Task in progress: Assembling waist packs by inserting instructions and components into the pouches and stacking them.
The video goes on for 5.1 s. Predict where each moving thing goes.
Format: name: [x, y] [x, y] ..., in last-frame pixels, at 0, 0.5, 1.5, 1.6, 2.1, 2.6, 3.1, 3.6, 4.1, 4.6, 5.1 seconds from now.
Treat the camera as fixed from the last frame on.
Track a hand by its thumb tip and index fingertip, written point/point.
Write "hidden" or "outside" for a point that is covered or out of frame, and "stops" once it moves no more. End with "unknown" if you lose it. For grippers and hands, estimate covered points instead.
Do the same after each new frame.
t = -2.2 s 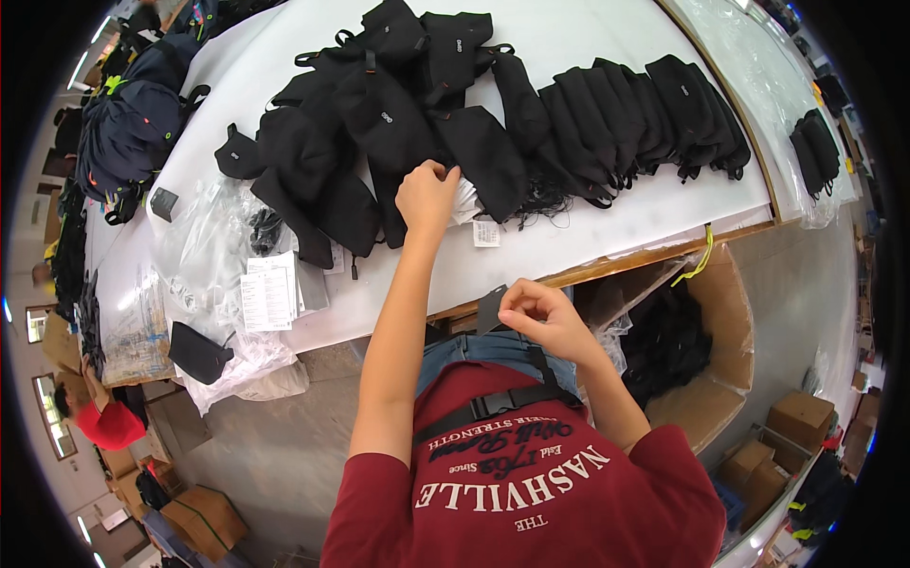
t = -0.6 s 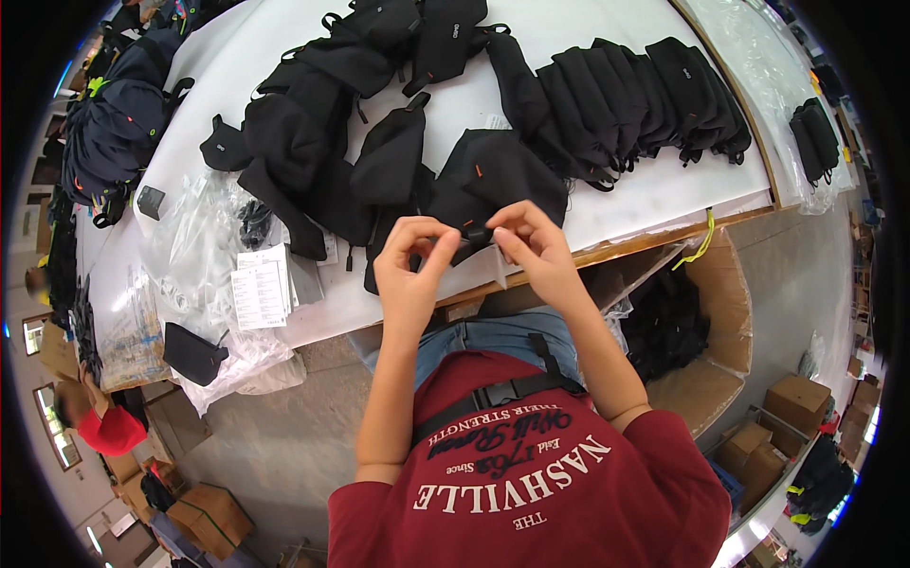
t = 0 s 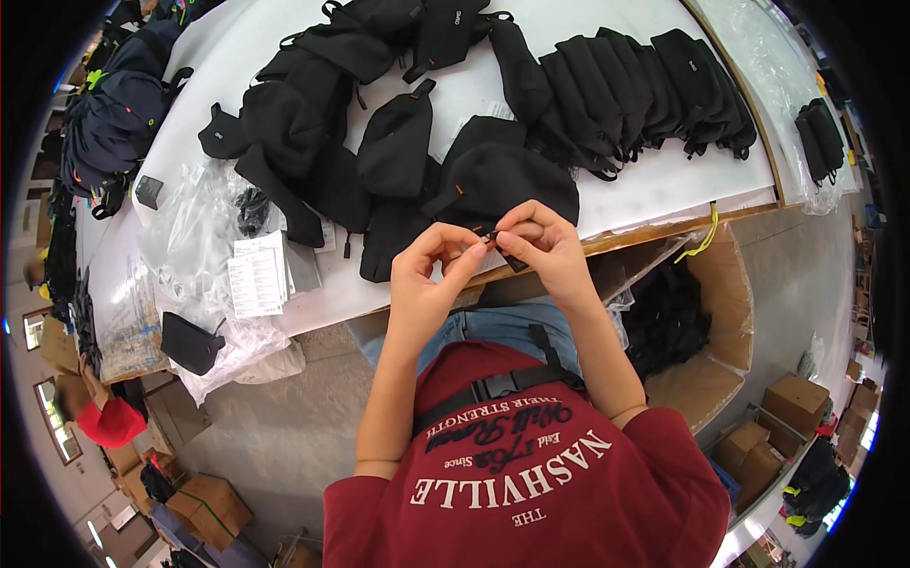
black zip pouch: [481, 133] [481, 133] [481, 133] [481, 133] [475, 176] [403, 167] [452, 200] [440, 211] [442, 257] [450, 274] [447, 276]
black zip pouch: [515, 177] [515, 177] [501, 191] [501, 191] [545, 134] [515, 133] stops
folded black instruction tag: [512, 256] [497, 253] [511, 269] [511, 269] [520, 219] [444, 214] hidden hidden hidden hidden hidden
left hand: [478, 248]/[475, 247] [478, 249]/[475, 248] [474, 260]/[469, 250] [469, 257]/[466, 245] [458, 234]/[468, 211] [368, 238]/[349, 218] [438, 301]/[441, 289] [420, 289]/[416, 282] [423, 287]/[428, 272] [425, 292]/[438, 267] [444, 327]/[446, 307]
right hand: [501, 239]/[504, 223] [498, 245]/[502, 222] [529, 184]/[532, 157] [529, 182]/[533, 155] [582, 126]/[587, 117] [550, 124]/[579, 99] [487, 215]/[471, 171] [484, 278]/[460, 180] [483, 281]/[463, 234] [476, 281]/[463, 251] [479, 228]/[482, 221]

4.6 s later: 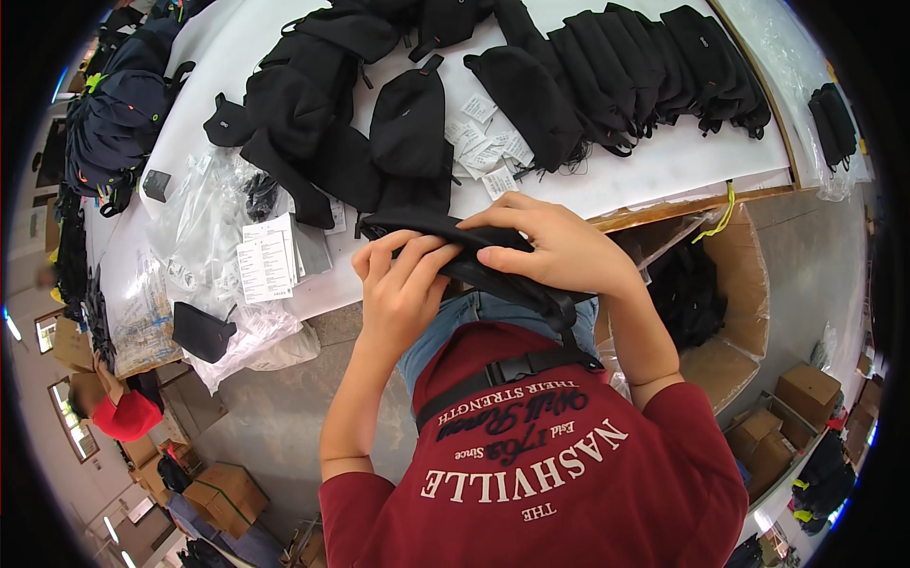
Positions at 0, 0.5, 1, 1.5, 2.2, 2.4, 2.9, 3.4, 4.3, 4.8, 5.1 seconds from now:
black zip pouch: [462, 250] [460, 251] [479, 303] [487, 300] [470, 272] [468, 269] [408, 267] [467, 293] [469, 301] [471, 289] [475, 305]
folded black instruction tag: hidden hidden [526, 257] [529, 257] [525, 241] [525, 241] [589, 200] [528, 207] [493, 239] [491, 251] [489, 271]
small white sachet: hidden hidden [489, 135] [488, 129] [474, 277] [466, 273] hidden hidden hidden hidden hidden
left hand: [438, 271]/[450, 244] [457, 306]/[459, 285] [471, 343]/[463, 325] [476, 343]/[471, 325] [464, 318]/[465, 297] [451, 310]/[452, 294] [406, 302]/[398, 292] [458, 327]/[458, 308] [465, 339]/[455, 328] [471, 320]/[465, 306] [475, 350]/[475, 338]
right hand: [489, 257]/[476, 228] [492, 203]/[495, 196] [483, 147]/[493, 139] [480, 136]/[488, 132] [520, 275]/[514, 243] [542, 298]/[523, 233] [591, 207]/[589, 205] [537, 188]/[517, 217] [506, 215]/[501, 256] [490, 276]/[530, 261] [502, 336]/[515, 308]

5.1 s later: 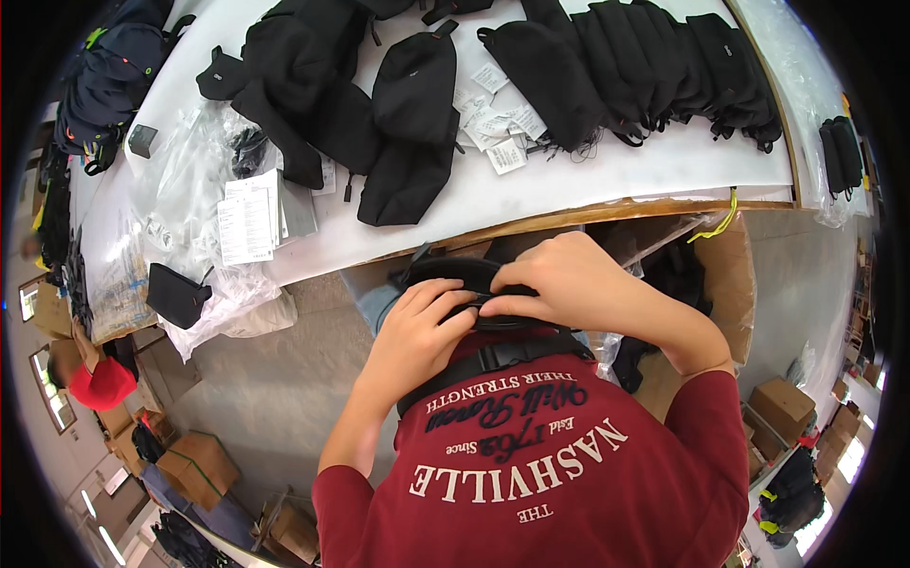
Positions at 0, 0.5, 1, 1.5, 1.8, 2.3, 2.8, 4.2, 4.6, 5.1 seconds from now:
black zip pouch: [469, 281] [488, 296] [427, 257] [416, 240] [417, 242] [451, 253] [398, 232] [487, 251] [535, 218] [717, 52]
folded black instruction tag: [487, 246] [479, 276] [440, 252] hidden hidden hidden hidden hidden hidden hidden
left hand: [464, 329]/[465, 316] [465, 340]/[476, 320] [421, 271]/[396, 219] [411, 260]/[420, 233] [431, 275]/[430, 232] [467, 285]/[464, 241] [383, 234]/[417, 217] [426, 291]/[404, 226] [324, 284]/[364, 264] [347, 240]/[389, 245]
right hand: [495, 316]/[510, 287] [525, 299]/[532, 276] [488, 281]/[509, 268] [488, 249]/[491, 275] [483, 230]/[480, 201] [488, 175]/[496, 169] [467, 299]/[473, 290] [555, 230]/[549, 204] [609, 183]/[599, 171] [720, 80]/[742, 83]

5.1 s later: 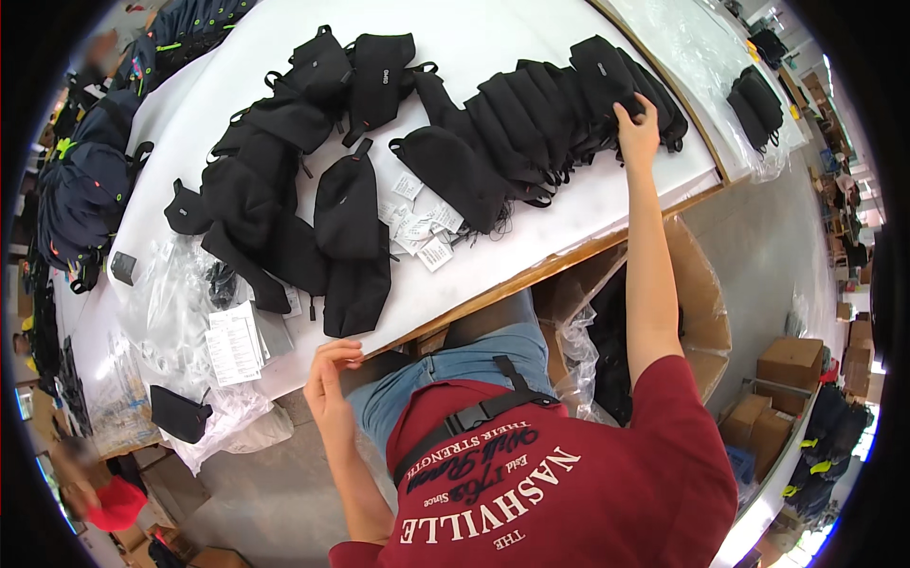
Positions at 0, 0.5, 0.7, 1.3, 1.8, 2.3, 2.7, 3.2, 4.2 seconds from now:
folded black instruction tag: [235, 345] [235, 345] [234, 338] [232, 345] [230, 345] [241, 346] [317, 348] [385, 355] [398, 356]
thin black tag string: hidden hidden [503, 228] [519, 213] [567, 210] [559, 203] [548, 162] [421, 323] [424, 330]
left hand: [317, 355]/[353, 353] [237, 338]/[211, 335] [219, 335]/[193, 337] [222, 330]/[198, 335] [210, 328]/[193, 339] [224, 347]/[215, 337] [309, 353]/[294, 348] [433, 361]/[390, 319] [411, 347]/[402, 345]
right hand: [613, 105]/[636, 96] [509, 238]/[517, 232] [505, 236]/[513, 233] [520, 216]/[528, 216] [586, 212]/[594, 210] [564, 203]/[568, 199] [554, 150]/[550, 151] [421, 328]/[421, 318] [421, 338]/[425, 326]

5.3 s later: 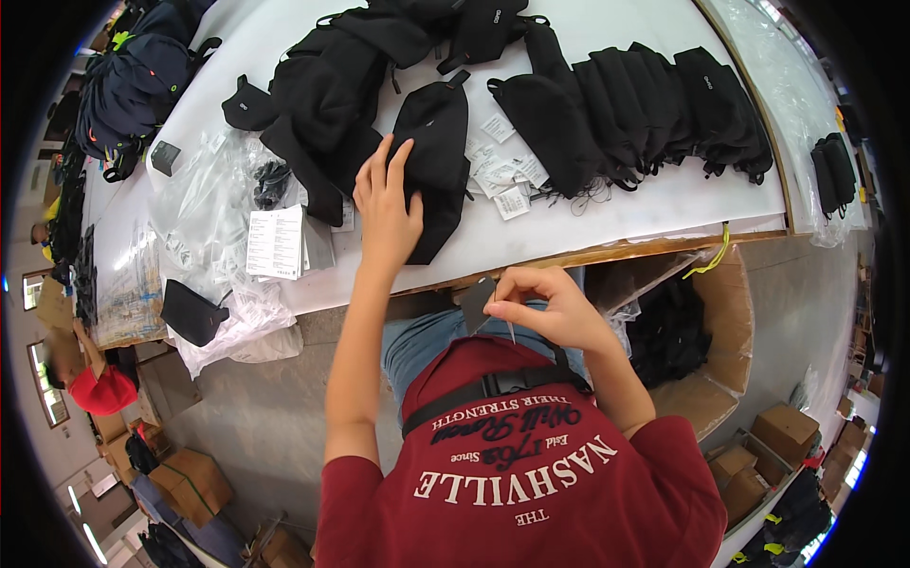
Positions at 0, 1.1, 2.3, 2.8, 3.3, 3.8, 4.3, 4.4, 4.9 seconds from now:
black zip pouch: [432, 135] [425, 168] [420, 184] [420, 184] [420, 184] [420, 184] [420, 184] [420, 184] [444, 231]
folded black instruction tag: [479, 304] [501, 254] [479, 257] [471, 233] [472, 235] [476, 241] [472, 252] [487, 273] [540, 320]
thin black tag string: [508, 324] [467, 246] [430, 256] [464, 270] [465, 273] [467, 272] [467, 278] [452, 266] hidden
left hand: [401, 178]/[400, 146] [432, 259]/[448, 238] [405, 267]/[401, 262] [460, 283]/[456, 278] [461, 286]/[455, 284] [462, 285]/[455, 280] [466, 292]/[459, 285] [472, 306]/[465, 299] [533, 361]/[535, 355]
right hand: [494, 311]/[500, 313] [478, 256]/[485, 251] [494, 245]/[493, 236] [485, 263]/[487, 257] [479, 271]/[479, 270] [483, 267]/[480, 267] [482, 278]/[485, 272] [493, 228]/[491, 234] [478, 200]/[463, 198]

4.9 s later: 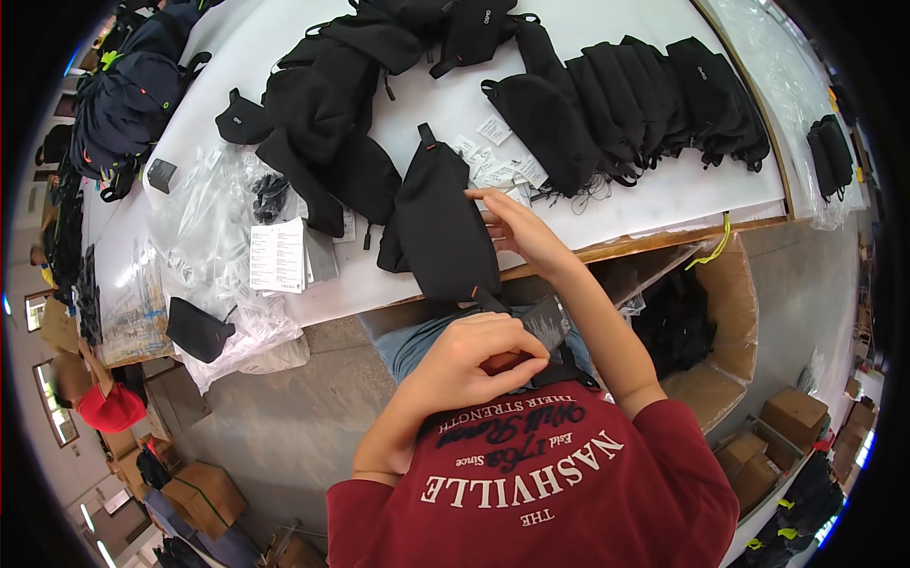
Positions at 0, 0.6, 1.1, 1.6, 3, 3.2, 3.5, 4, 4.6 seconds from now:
black zip pouch: [446, 239] [482, 260] [483, 281] [470, 291] [441, 309] [436, 320] [482, 360] [519, 386] [487, 335]
folded black instruction tag: [546, 322] hidden hidden hidden [508, 281] [542, 259] [619, 203] [527, 221] [599, 188]
left hand: [540, 364]/[542, 358] [454, 298]/[463, 286] [462, 313]/[474, 295] [461, 322]/[467, 306] [439, 348]/[434, 311] [409, 335]/[411, 297] [453, 371]/[475, 329] [489, 402]/[510, 375] [454, 363]/[440, 351]
right hand: [478, 204]/[463, 203] [523, 261]/[504, 207] [507, 282]/[494, 238] [491, 302]/[476, 268] [493, 290]/[478, 279] [546, 260]/[526, 252] [620, 199]/[612, 211] [543, 218]/[539, 249] [609, 187]/[612, 232]

